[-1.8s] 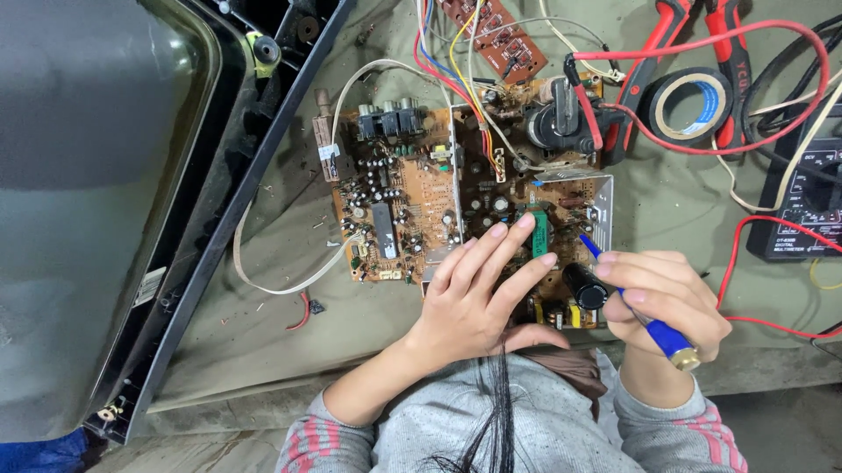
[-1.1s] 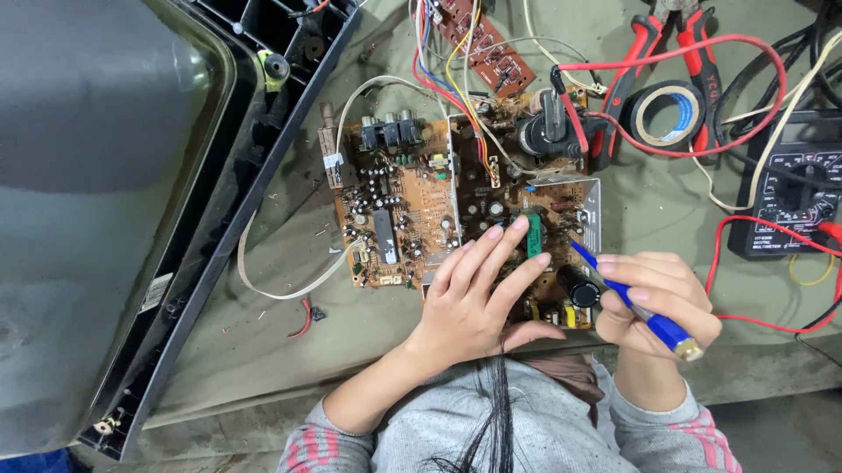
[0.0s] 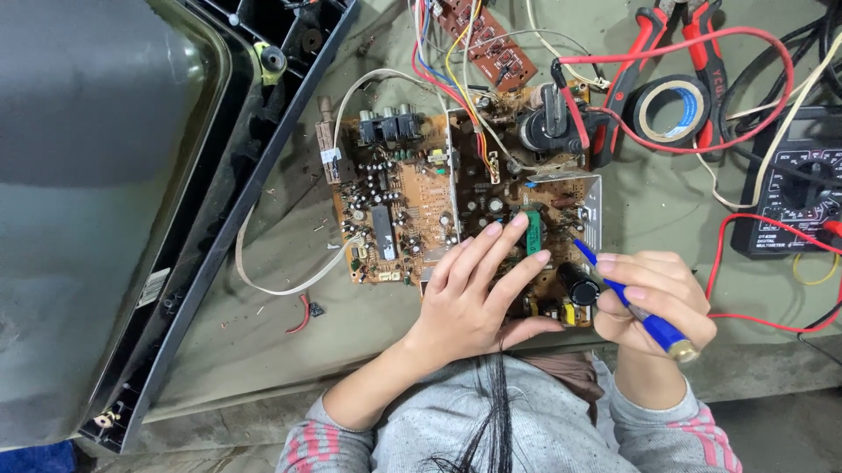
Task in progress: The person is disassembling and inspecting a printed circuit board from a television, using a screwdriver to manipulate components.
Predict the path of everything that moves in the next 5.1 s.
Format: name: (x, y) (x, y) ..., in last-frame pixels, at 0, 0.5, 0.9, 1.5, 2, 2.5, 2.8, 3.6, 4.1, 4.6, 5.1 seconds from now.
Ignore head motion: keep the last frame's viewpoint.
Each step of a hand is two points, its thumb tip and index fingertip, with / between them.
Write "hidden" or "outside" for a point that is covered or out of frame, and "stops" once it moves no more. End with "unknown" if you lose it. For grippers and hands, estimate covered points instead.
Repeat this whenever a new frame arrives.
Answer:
blue tester screwdriver: (631, 300) (623, 295) (620, 293) (629, 296) (641, 301) (632, 297) (653, 304) (645, 302) (626, 320) stops
left hand: (567, 328)/(545, 251) (566, 324)/(546, 251) (567, 323)/(547, 251) (568, 323)/(548, 251) (566, 321)/(547, 249) (566, 320)/(546, 251) (564, 319)/(544, 251) (565, 320)/(545, 251) (562, 323)/(545, 253) (561, 319)/(543, 253) (551, 316)/(538, 252)
right hand: (608, 298)/(641, 295) (599, 298)/(631, 292) (593, 299)/(624, 289) (602, 302)/(633, 290) (622, 305)/(655, 300) (615, 300)/(641, 294) (640, 307)/(673, 297) (624, 298)/(661, 296) (602, 323)/(637, 317) (608, 350)/(644, 346) (625, 346)/(651, 335)

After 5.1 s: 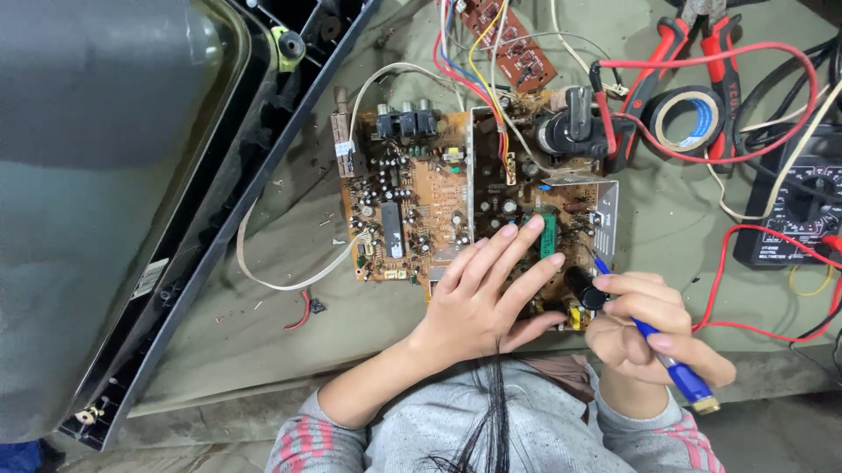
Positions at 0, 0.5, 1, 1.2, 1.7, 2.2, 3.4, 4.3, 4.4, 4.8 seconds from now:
blue tester screwdriver: (649, 331) (649, 310) (643, 313) (659, 323) (634, 322) (630, 318) (718, 321) (758, 299) (752, 299) (756, 320)
left hand: (568, 318)/(558, 255) (564, 315)/(558, 252) (565, 313)/(558, 255) (567, 313)/(559, 255) (563, 313)/(558, 253) (560, 314)/(556, 252) (562, 303)/(557, 254) (575, 303)/(566, 257) (569, 302)/(569, 263) (580, 300)/(582, 266)
right hand: (647, 351)/(670, 341) (637, 314)/(660, 312) (635, 318)/(651, 314) (650, 339)/(675, 328) (622, 330)/(646, 330) (619, 321)/(642, 325) (746, 357)/(729, 318) (790, 312)/(766, 286) (778, 309)/(754, 286) (767, 322)/(742, 302)

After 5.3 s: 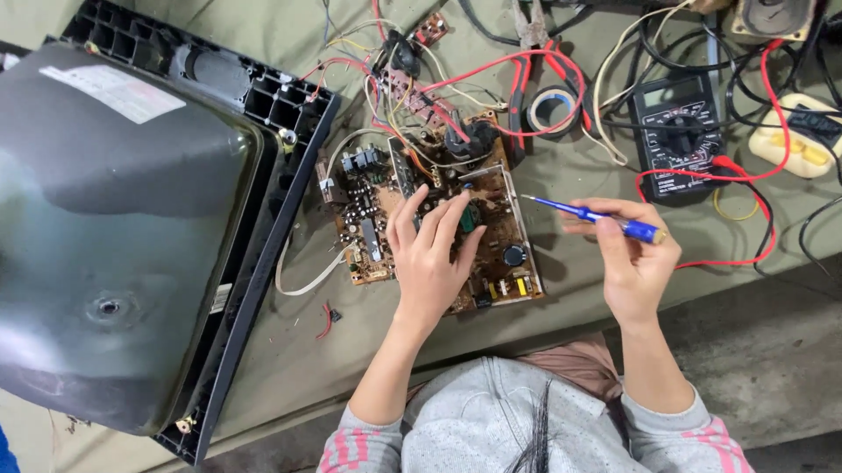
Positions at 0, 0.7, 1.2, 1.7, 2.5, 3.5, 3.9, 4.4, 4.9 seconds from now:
blue tester screwdriver: (595, 218) (535, 244) (489, 241) (469, 248) (476, 246) (475, 243) (489, 246) (477, 242) (492, 249)
left hand: (483, 224)/(467, 194) (454, 256)/(431, 221) (446, 259)/(427, 223) (436, 257)/(408, 216) (439, 256)/(412, 219) stops
right hand: (604, 214)/(592, 212) (522, 238)/(541, 238) (467, 223)/(480, 226) (454, 222)/(463, 233) (460, 224)/(468, 231) (462, 220)/(471, 232) (476, 226)/(485, 233) (462, 221)/(471, 231) (473, 229)/(487, 236)

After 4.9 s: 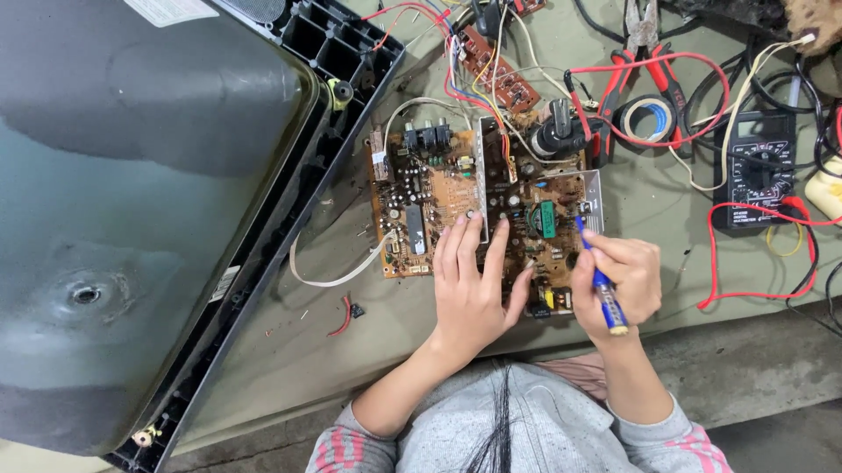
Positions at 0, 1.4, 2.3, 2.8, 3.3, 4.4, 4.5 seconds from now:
blue tester screwdriver: (599, 275) (617, 267) (609, 268) (609, 277) stops
right hand: (580, 250)/(588, 258) (595, 245)/(608, 249) (587, 246)/(598, 246) (586, 252)/(598, 256) stops

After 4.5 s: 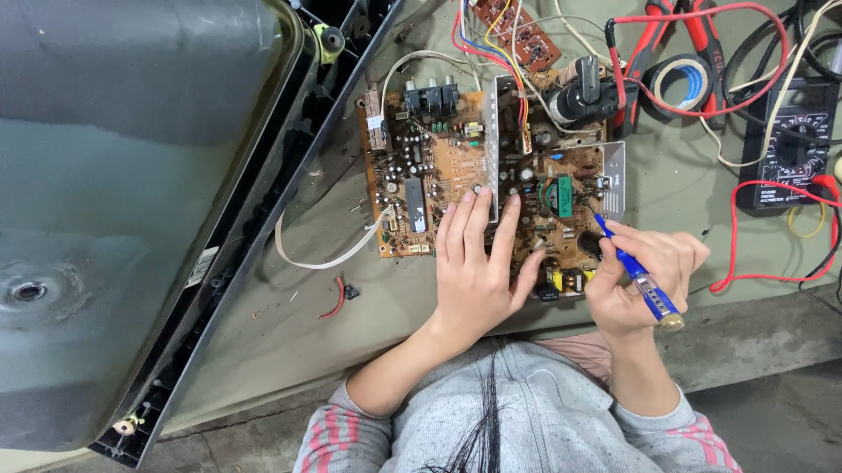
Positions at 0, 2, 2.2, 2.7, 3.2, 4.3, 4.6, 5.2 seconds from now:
right hand: (612, 243)/(617, 244) (617, 226)/(621, 230) (620, 226)/(627, 231) (616, 223)/(621, 228) (618, 227)/(626, 233) (626, 238)/(629, 243) (619, 234)/(622, 239) (614, 235)/(618, 236)

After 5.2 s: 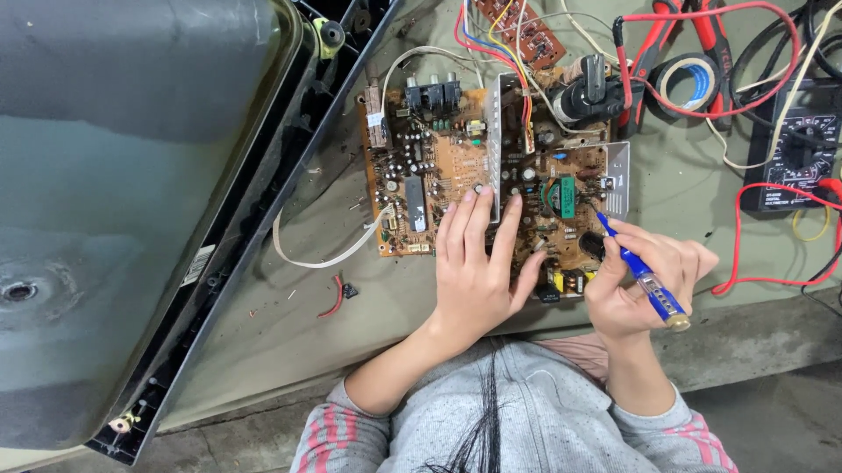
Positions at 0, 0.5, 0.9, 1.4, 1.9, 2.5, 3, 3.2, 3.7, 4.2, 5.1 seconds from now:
blue tester screwdriver: (639, 268) (665, 280) (647, 259) (645, 263) (661, 253) (707, 277) (669, 283) (693, 285) (649, 252) (640, 255) (647, 259)
right hand: (617, 238)/(621, 239) (636, 248)/(638, 255) (619, 232)/(627, 238) (621, 239)/(629, 241) (630, 231)/(628, 237) (673, 251)/(681, 253) (634, 258)/(658, 261) (665, 275)/(669, 259) (616, 227)/(614, 242) (606, 239)/(603, 243) (609, 234)/(608, 244)

